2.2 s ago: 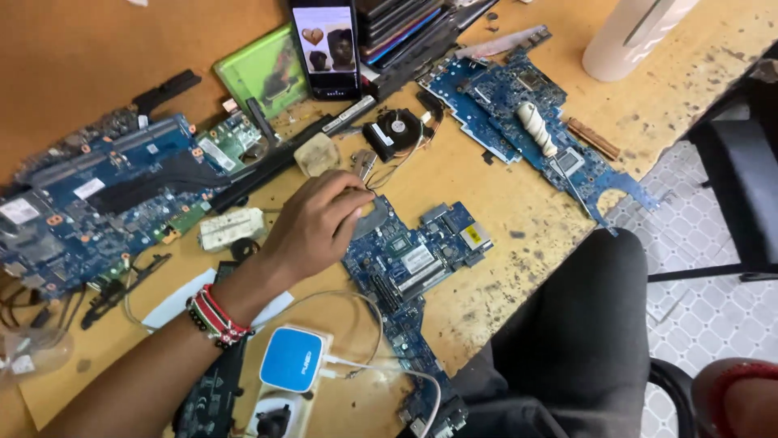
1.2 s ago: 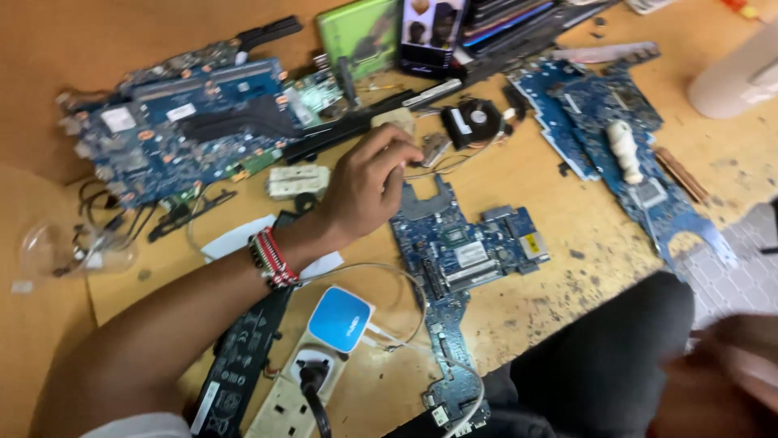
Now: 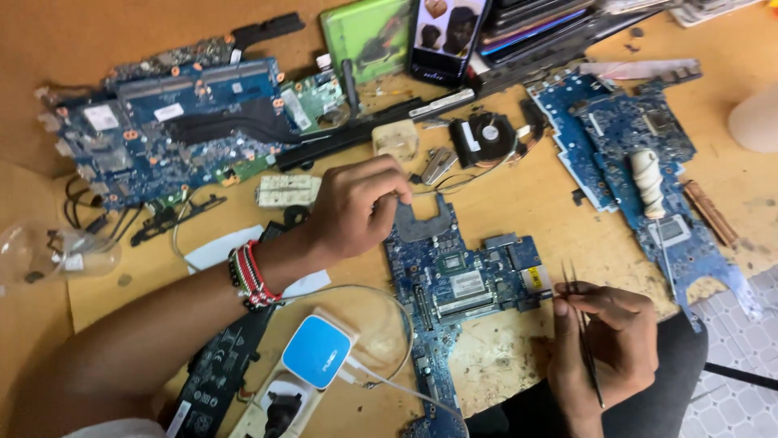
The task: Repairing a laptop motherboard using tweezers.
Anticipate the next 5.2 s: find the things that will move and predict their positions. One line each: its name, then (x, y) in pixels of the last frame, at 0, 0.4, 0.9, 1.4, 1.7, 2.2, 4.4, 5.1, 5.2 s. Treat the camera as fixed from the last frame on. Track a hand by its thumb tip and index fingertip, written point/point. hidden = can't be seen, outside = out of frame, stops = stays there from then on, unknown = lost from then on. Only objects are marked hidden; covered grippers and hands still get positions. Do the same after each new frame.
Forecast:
black tweezers: (583, 335) (581, 327) (584, 324) (577, 323) (575, 319) (574, 317) hidden hidden hidden
left hand: (393, 184)/(409, 203) (401, 188)/(415, 206) (403, 192)/(416, 207) (404, 192)/(419, 207) (394, 209)/(420, 212) (393, 237)/(439, 220) (394, 199)/(412, 208) (407, 197)/(426, 200) (408, 194)/(428, 198)
right hand: (573, 290)/(583, 294) (569, 281)/(579, 288) (558, 285)/(566, 293) (552, 284)/(561, 293) (553, 282)/(558, 293) (551, 278)/(560, 286) outside (762, 422)/outside unknown

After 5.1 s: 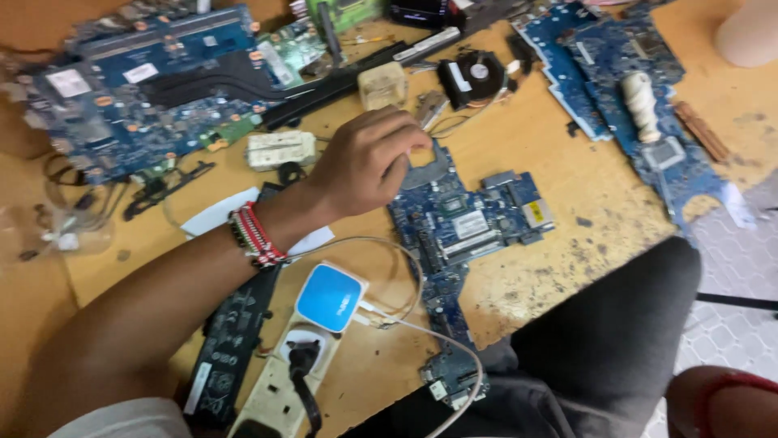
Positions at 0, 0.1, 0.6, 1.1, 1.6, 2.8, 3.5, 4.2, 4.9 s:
black tweezers: hidden hidden (604, 266) (577, 250) (588, 248) (602, 242) stops
left hand: (403, 144)/(423, 147) (405, 141)/(425, 144) (371, 128)/(407, 114) (376, 128)/(402, 113) (396, 184)/(429, 172) (386, 225)/(438, 201) stops

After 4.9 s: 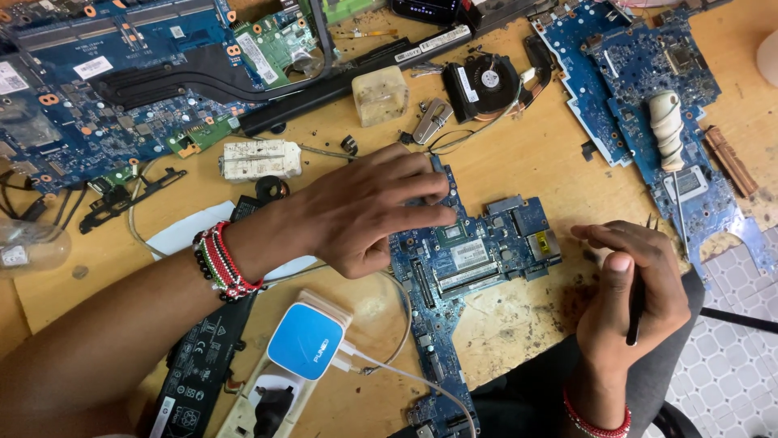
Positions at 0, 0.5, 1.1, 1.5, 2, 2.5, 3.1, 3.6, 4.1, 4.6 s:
black tweezers: (638, 286) (649, 292) (625, 286) (612, 278) (621, 279) (627, 278) (600, 271) (585, 279) (582, 280) (577, 282)
right hand: (622, 252)/(590, 239) (656, 294)/(633, 244) (616, 278)/(611, 260) (601, 251)/(606, 252) (601, 249)/(606, 253) (600, 260)/(612, 261) (577, 265)/(600, 255) (563, 275)/(582, 275) (559, 275)/(579, 275) (555, 278)/(572, 277)

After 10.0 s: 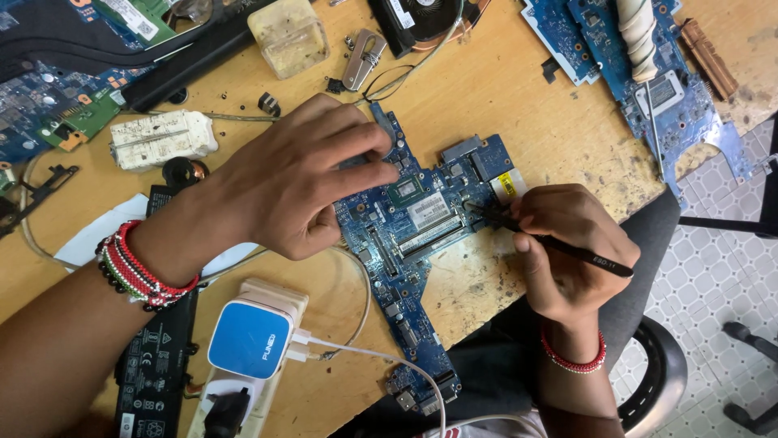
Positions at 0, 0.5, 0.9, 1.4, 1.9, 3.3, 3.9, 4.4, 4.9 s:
right hand: (518, 235)/(526, 231) (509, 234)/(514, 229) (512, 228)/(514, 224) (513, 225)/(512, 223) (505, 226)/(511, 224) (503, 228)/(498, 231) stops

